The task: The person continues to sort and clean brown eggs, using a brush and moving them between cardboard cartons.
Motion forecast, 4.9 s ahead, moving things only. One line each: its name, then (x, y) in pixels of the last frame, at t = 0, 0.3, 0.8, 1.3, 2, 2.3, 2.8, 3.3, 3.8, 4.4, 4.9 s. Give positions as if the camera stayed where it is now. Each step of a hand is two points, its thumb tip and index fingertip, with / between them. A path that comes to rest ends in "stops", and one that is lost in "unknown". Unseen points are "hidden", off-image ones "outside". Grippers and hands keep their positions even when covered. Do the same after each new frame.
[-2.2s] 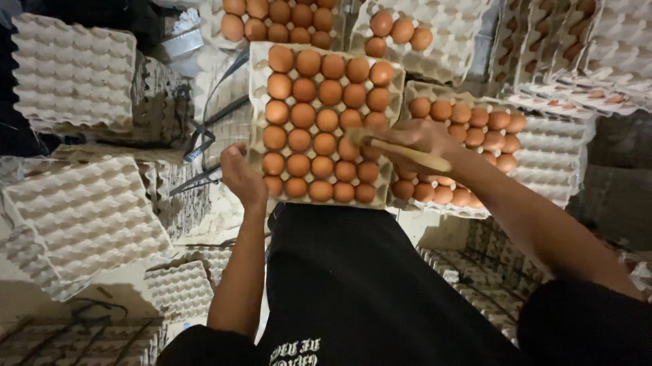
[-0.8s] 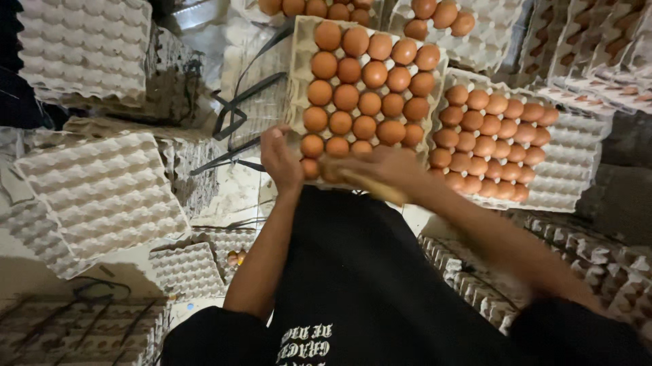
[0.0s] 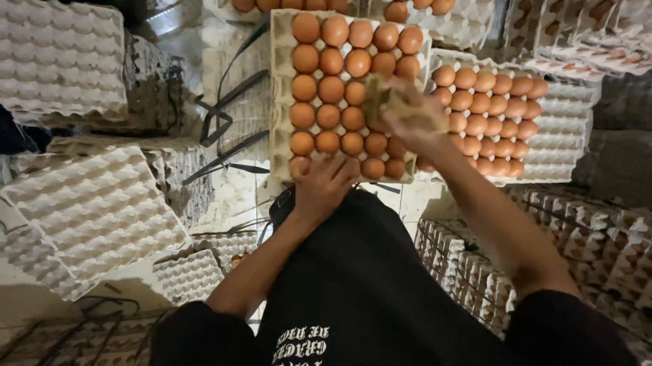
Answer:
wooden-handled brush: (399, 107) (398, 89) (381, 38) (426, 18) (424, 174) (442, 118) (307, 111) (316, 154) (324, 186) (328, 176) (347, 95)
cardboard egg tray: (348, 98) (356, 98) (345, 100) (346, 97) (355, 99) (362, 100) (362, 98) (355, 101) (349, 100) (346, 102) (344, 95)
left hand: (357, 180)/(353, 171) (357, 183)/(350, 175) (289, 164)/(285, 157) (291, 156)/(294, 154) (392, 139)/(388, 126) (358, 159)/(355, 148) (307, 173)/(308, 167) (281, 159)/(279, 155) (269, 163)/(271, 156) (272, 170)/(273, 164) (279, 162)/(278, 156)
right hand: (376, 166)/(379, 161) (344, 131)/(351, 128) (363, 56)/(366, 55) (406, 26)/(405, 24) (407, 157)/(410, 151) (426, 128)/(429, 120) (317, 127)/(302, 116) (337, 161)/(338, 148) (320, 187)/(307, 177) (344, 123)/(335, 157) (335, 136)/(342, 127)

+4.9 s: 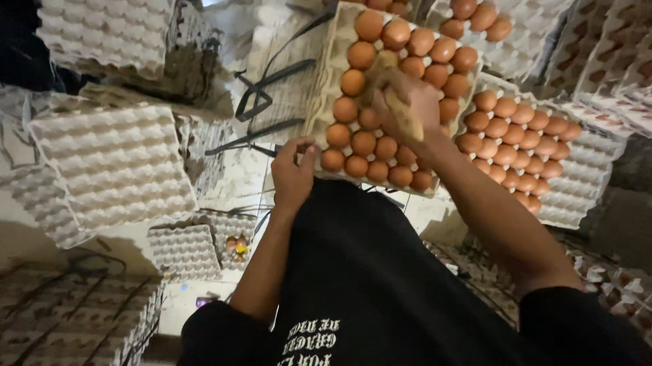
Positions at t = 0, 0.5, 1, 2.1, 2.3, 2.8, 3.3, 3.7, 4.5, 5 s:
wooden-handled brush: (395, 100) (409, 27) (434, 48) (449, 136) (455, 132) (468, 171) (539, 243) (525, 238) (494, 278) (545, 248)
cardboard egg tray: (581, 175) (581, 175) (581, 175) (581, 175) (581, 175) (581, 175) (581, 175) (581, 184) (562, 185) (536, 163)
left hand: (314, 151)/(315, 145) (313, 157)/(315, 148) (313, 151)/(316, 142) (356, 130)/(354, 111) (358, 130)/(355, 117) (355, 138)/(340, 115) (354, 137)/(340, 115) (384, 147)/(378, 134) (512, 196)/(504, 187) (516, 179)/(515, 142)
right hand: (374, 137)/(381, 130) (386, 50)/(395, 53) (420, 57)/(431, 67) (438, 153)/(448, 142) (439, 153)/(450, 148) (457, 167)/(456, 165) (544, 231)/(545, 228) (547, 222)/(528, 226) (520, 259)/(507, 249) (537, 231)/(545, 223)

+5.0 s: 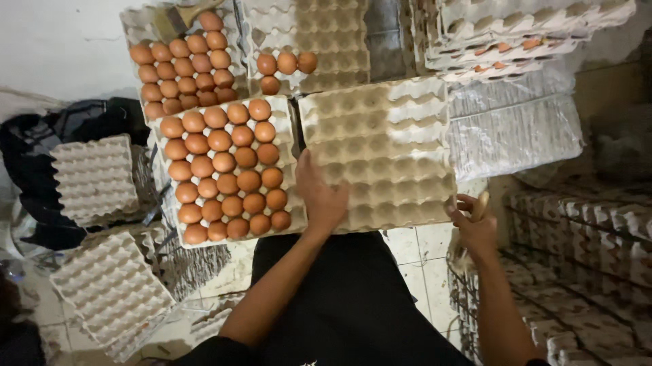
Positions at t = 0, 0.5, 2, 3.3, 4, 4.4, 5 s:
wooden-handled brush: (472, 229) (485, 212) hidden hidden hidden hidden hidden
brown egg: (189, 213) (189, 213) (189, 213) (191, 209) (332, 190) (333, 175) (334, 151)
brown egg: (237, 228) (237, 228) (237, 228) (244, 216) (370, 184) (360, 171) (354, 147)
brown egg: (259, 225) (259, 225) (259, 225) hidden hidden hidden (355, 171)
left hand: (347, 182)/(318, 152) (399, 213)/(396, 166) (196, 238)/(187, 228) (195, 220)/(167, 208) (334, 220)/(333, 199) (348, 188)/(338, 169) (337, 165)/(326, 141)
right hand: (453, 214)/(462, 201) (465, 199)/(469, 190) (276, 235)/(269, 220) (219, 237)/(228, 221) (349, 203)/(363, 180) (352, 187)/(357, 164) (350, 158)/(347, 150)

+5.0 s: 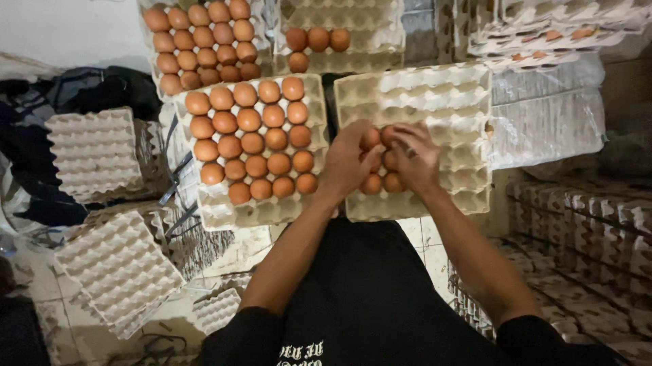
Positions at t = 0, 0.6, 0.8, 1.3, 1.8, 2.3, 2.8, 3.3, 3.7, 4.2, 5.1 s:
left hand: (379, 154)/(368, 128) (283, 202)/(284, 189) (238, 212)/(241, 198) (238, 212)/(227, 192) (218, 184)/(187, 167) (314, 153)/(297, 131) (378, 111)/(371, 87) (374, 97)/(375, 83) (345, 140)/(344, 122) (421, 148)/(408, 129) (285, 187)/(282, 168)
right hand: (393, 147)/(391, 138) (303, 199)/(296, 184) (316, 193)/(313, 179) (260, 210)/(261, 185) (290, 175)/(298, 147) (401, 131)/(423, 100) (413, 110)/(409, 100) (418, 120)/(427, 101) (419, 87)/(417, 79) (439, 116)/(440, 112) (293, 159)/(285, 141)

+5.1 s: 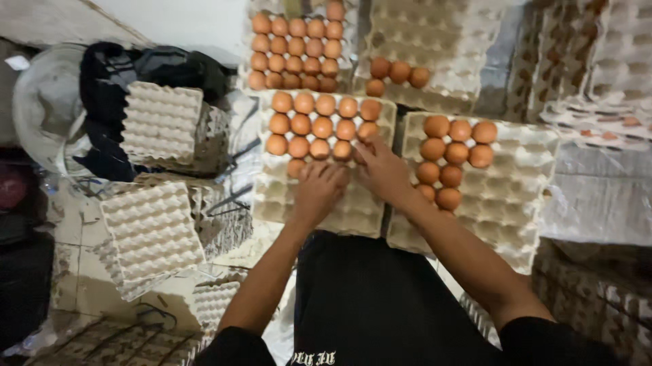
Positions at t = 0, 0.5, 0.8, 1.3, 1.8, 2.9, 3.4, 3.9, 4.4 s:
left hand: (342, 193)/(345, 175) (282, 178)/(282, 161) (292, 182)/(289, 167) (289, 184)/(282, 162) (283, 151)/(258, 128) (426, 248)/(433, 239) (463, 252)/(461, 244) (479, 261)/(482, 254) (318, 162)/(321, 146)
right hand: (360, 170)/(358, 152) (360, 153)/(352, 146) (337, 160)/(342, 147) (308, 172)/(326, 151) (431, 186)/(448, 175) (485, 221)/(487, 199) (507, 230)/(520, 224) (493, 234)/(497, 226) (408, 195)/(411, 192)

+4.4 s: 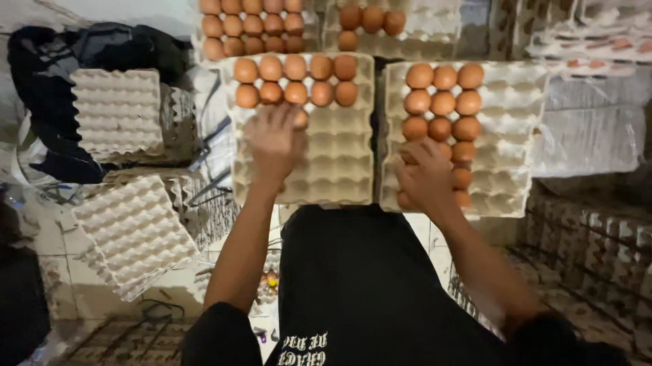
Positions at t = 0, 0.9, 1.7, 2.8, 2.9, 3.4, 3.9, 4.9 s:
left hand: (298, 136)/(298, 118) (262, 135)/(268, 116) (240, 92)/(214, 79) (518, 158)/(513, 143) (514, 150)/(509, 132) (520, 119)/(552, 76) (512, 149)/(511, 135) (320, 83)/(323, 60)
right hand: (398, 159)/(400, 155) (318, 116)/(318, 90) (311, 107)/(329, 76) (529, 166)/(555, 152) (525, 161)/(559, 146) (527, 140)/(539, 121) (519, 115)/(542, 102) (337, 87)/(328, 62)

